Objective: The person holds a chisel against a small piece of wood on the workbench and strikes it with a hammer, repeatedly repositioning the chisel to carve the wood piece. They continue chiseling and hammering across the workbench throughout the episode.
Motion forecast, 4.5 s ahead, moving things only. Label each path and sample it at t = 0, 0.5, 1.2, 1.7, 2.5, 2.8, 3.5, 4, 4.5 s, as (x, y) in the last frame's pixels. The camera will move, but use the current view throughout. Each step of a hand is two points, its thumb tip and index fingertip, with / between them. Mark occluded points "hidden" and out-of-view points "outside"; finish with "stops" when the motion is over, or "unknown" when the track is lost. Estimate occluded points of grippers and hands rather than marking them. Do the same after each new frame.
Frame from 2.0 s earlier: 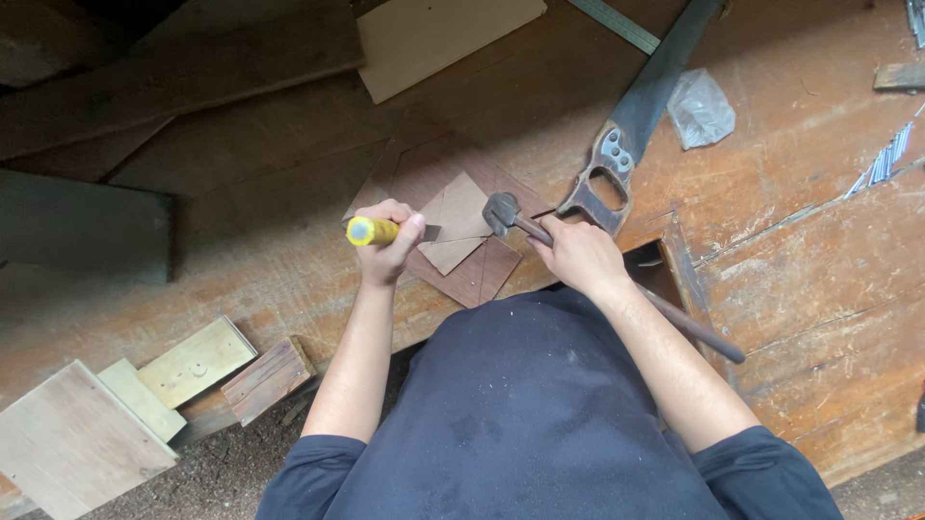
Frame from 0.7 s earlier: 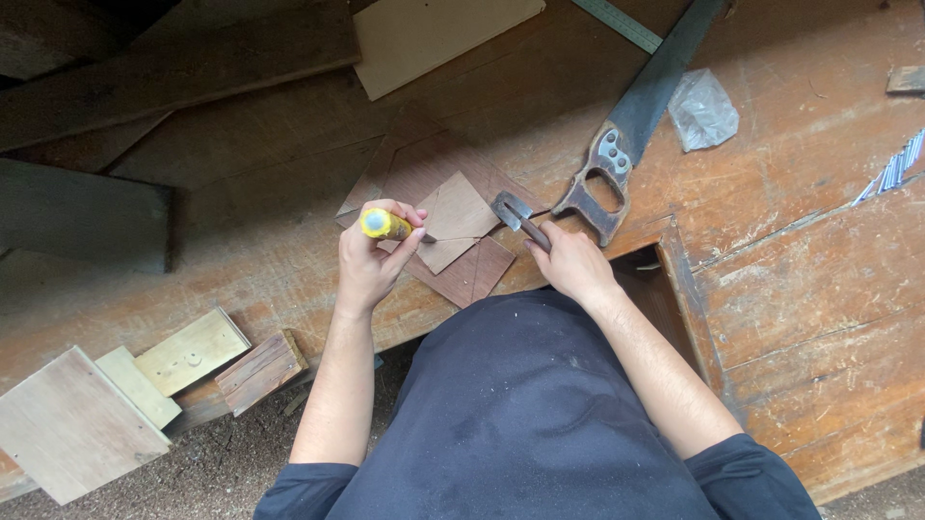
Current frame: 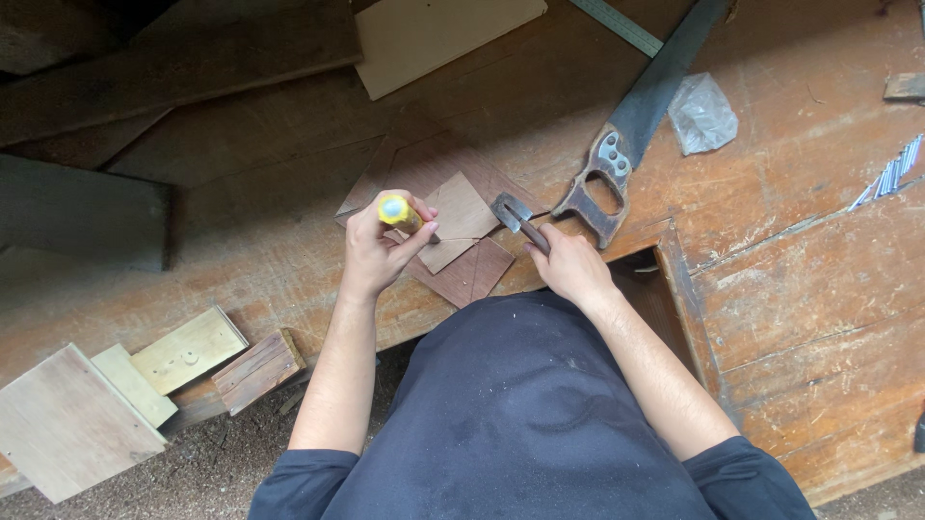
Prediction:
yellow-handled chisel: (408, 220) (433, 210) (425, 225) (420, 231) (420, 231) (420, 231) (415, 237) (384, 227) (298, 238)
claw hammer: (546, 246) (551, 241) (605, 280) (492, 292) (504, 293) (500, 280) (503, 275) (504, 230) (493, 235)
left hand: (434, 223)/(418, 208) (467, 220)/(449, 221) (458, 223)/(440, 229) (453, 240)/(450, 217) (450, 240)/(444, 225) (448, 237)/(440, 224) (447, 243)/(442, 221) (416, 223)/(403, 229) (278, 206)/(280, 220)
right hand: (530, 246)/(539, 242) (531, 253)/(549, 255) (587, 319)/(565, 272) (473, 308)/(492, 287) (485, 315)/(501, 293) (484, 305)/(492, 290) (488, 286)/(501, 299) (487, 227)/(493, 243) (480, 237)/(493, 245)

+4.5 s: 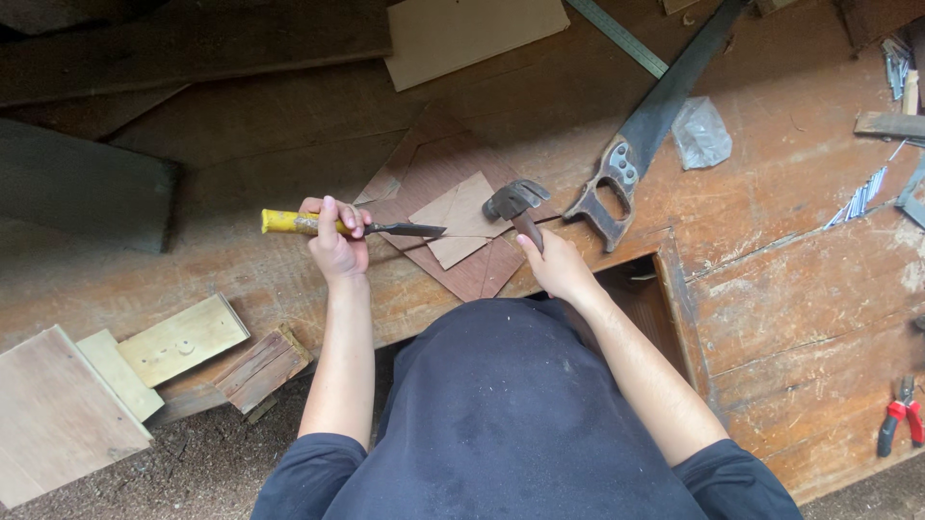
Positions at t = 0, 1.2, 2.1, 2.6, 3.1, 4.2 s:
yellow-handled chisel: (344, 227) (384, 246) (356, 211) (346, 224) (342, 217) (434, 231)
claw hammer: (532, 237) (519, 189) (546, 251) (546, 247) (547, 243) (534, 253)
left hand: (328, 194)/(327, 208) (403, 226)/(391, 234) (375, 195)/(352, 191) (360, 208)/(336, 203) (350, 201)/(328, 199) (471, 240)/(447, 240)
right hand: (520, 238)/(529, 248) (503, 192)/(524, 194) (522, 246)/(543, 254) (525, 242)/(543, 246) (524, 240)/(543, 246) (514, 259)/(533, 262)

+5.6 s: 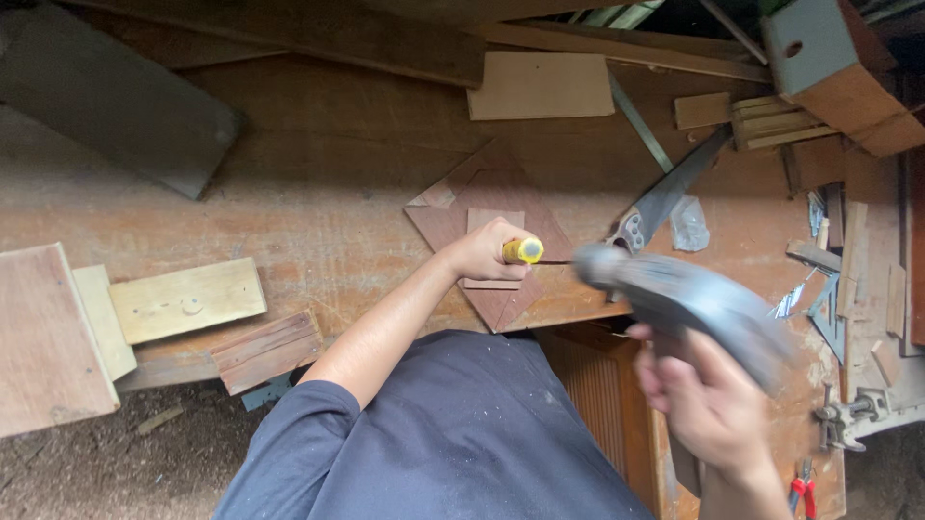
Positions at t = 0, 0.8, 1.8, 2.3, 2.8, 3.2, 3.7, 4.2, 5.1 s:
claw hammer: (676, 339) (598, 316) (601, 317) (738, 396) (585, 328) (719, 390) (605, 324) (688, 368) (586, 337)
left hand: (524, 273)/(528, 265) (532, 275)/(535, 259) (521, 267)/(530, 258) (521, 273)/(527, 264) (522, 281)/(542, 264) (521, 276)/(525, 267) (525, 286)/(551, 268) (526, 284)/(533, 274) (532, 292)/(534, 279)
right hand: (670, 357)/(643, 332) (583, 328)/(573, 316) (581, 327)/(578, 325) (728, 423)/(694, 366) (563, 338)/(566, 327) (725, 414)/(675, 376) (589, 333)/(587, 334) (699, 383)/(655, 348) (579, 345)/(576, 332)

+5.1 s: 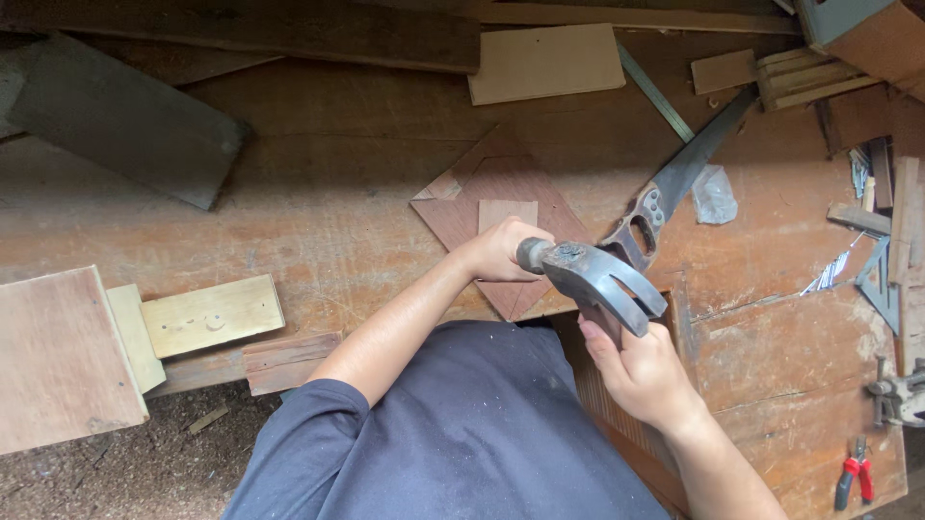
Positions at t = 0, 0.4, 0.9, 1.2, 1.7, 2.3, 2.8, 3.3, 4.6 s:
yellow-handled chisel: hidden hidden (507, 241) (445, 232) (405, 233) (429, 208) (447, 224) (441, 222) (436, 225)
claw hammer: (600, 318) (599, 314) (572, 285) (542, 293) (535, 302) (529, 300) (528, 297) (526, 295) (525, 269)
left hand: (543, 275)/(545, 261) (537, 278)/(545, 262) (525, 260)/(512, 252) (481, 249)/(457, 245) (419, 234)/(394, 237) (434, 221)/(424, 197) (472, 242)/(457, 215) (469, 231)/(457, 217) (463, 217)/(448, 212)
right hand: (593, 327)/(589, 313) (590, 318)/(579, 319) (566, 291)/(559, 308) (535, 296)/(533, 313) (527, 304)/(529, 302) (522, 303)/(524, 307) (520, 301)/(524, 300) (519, 300)/(521, 301) (518, 272)/(525, 275)

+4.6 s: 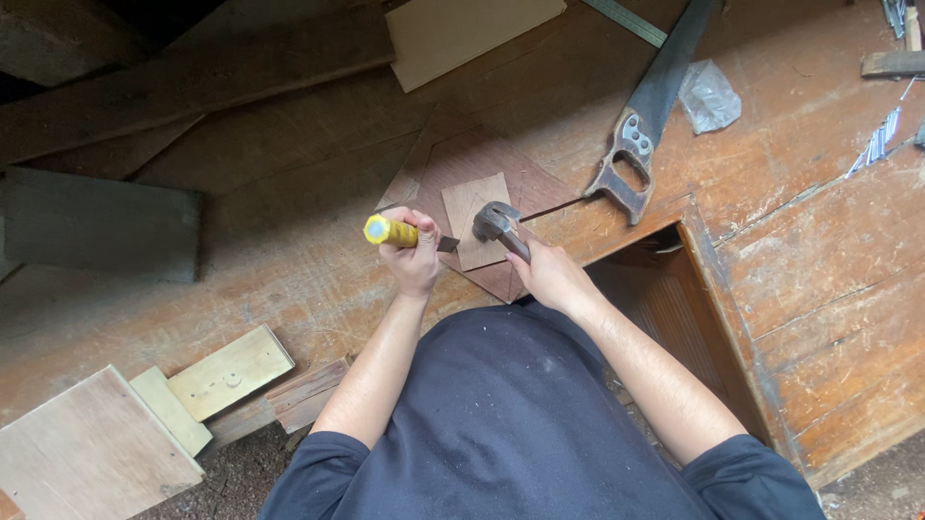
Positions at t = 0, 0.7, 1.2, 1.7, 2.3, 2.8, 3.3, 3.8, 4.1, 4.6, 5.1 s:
yellow-handled chisel: (406, 235) (421, 251) (354, 222) (371, 237) (386, 256) (388, 248) (410, 249) (409, 267) (398, 279) (414, 256) (402, 261)
claw hammer: (517, 247) (512, 244) (485, 221) (491, 236) (483, 245) (486, 244) (526, 226) (453, 317) (445, 328) (544, 372) (457, 300)
left hand: (430, 220)/(415, 218) (454, 237)/(438, 233) (381, 193)/(381, 218) (395, 214)/(393, 236) (410, 231)/(410, 250) (415, 222)/(410, 239) (432, 230)/(418, 249) (436, 250)/(431, 246) (420, 260)/(419, 252) (436, 243)/(427, 247) (427, 244)/(426, 243)
right hand: (509, 254)/(521, 252) (504, 255)/(519, 254) (477, 233)/(502, 232) (485, 244)/(504, 242) (479, 255)/(496, 251) (482, 256)/(492, 249) (525, 253)/(513, 221) (447, 334)/(457, 308) (437, 349)/(441, 322) (490, 376)/(480, 349) (456, 325)/(461, 297)

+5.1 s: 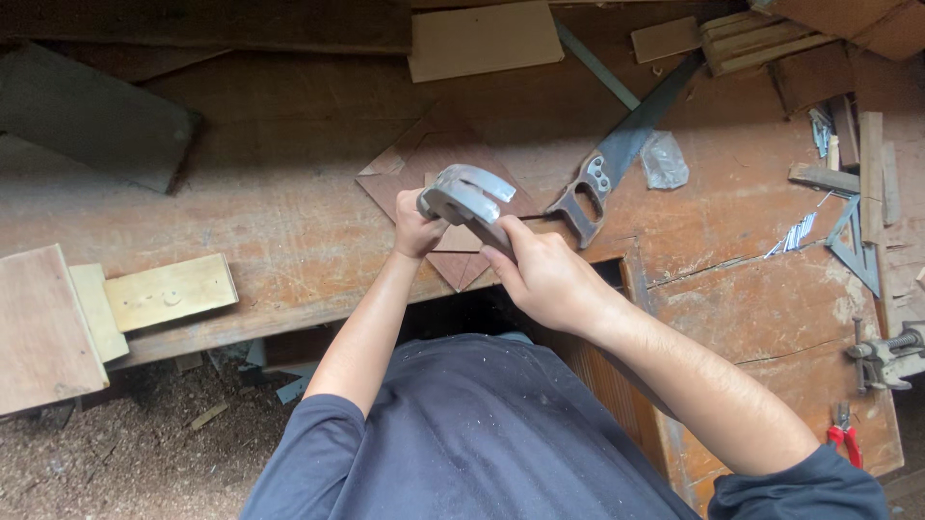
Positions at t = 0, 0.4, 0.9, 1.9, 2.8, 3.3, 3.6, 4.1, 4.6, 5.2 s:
yellow-handled chisel: (429, 214) (434, 206) (439, 215) (440, 195) (444, 192) (441, 204) (429, 202) (433, 198) (436, 206) (439, 205)
claw hammer: (491, 234) (542, 227) (498, 229) (530, 198) (643, 174) (498, 212) (495, 214) (508, 204) (502, 219) (497, 218)
left hand: (456, 204)/(455, 203) (463, 198)/(453, 204) (470, 206)/(463, 202) (468, 189)/(457, 198) (468, 190)/(455, 201) (465, 195)/(459, 193) (456, 190)/(448, 188) (460, 188)/(449, 195) (464, 195)/(454, 198) (466, 195)/(459, 197)
right hand: (487, 254)/(493, 235) (530, 251)/(544, 241) (495, 249)/(509, 228) (498, 209)/(515, 213) (588, 193)/(590, 187) (491, 229)/(501, 208) (488, 235)/(499, 225) (492, 231)/(505, 206) (491, 237)/(501, 227) (492, 234)/(503, 226)

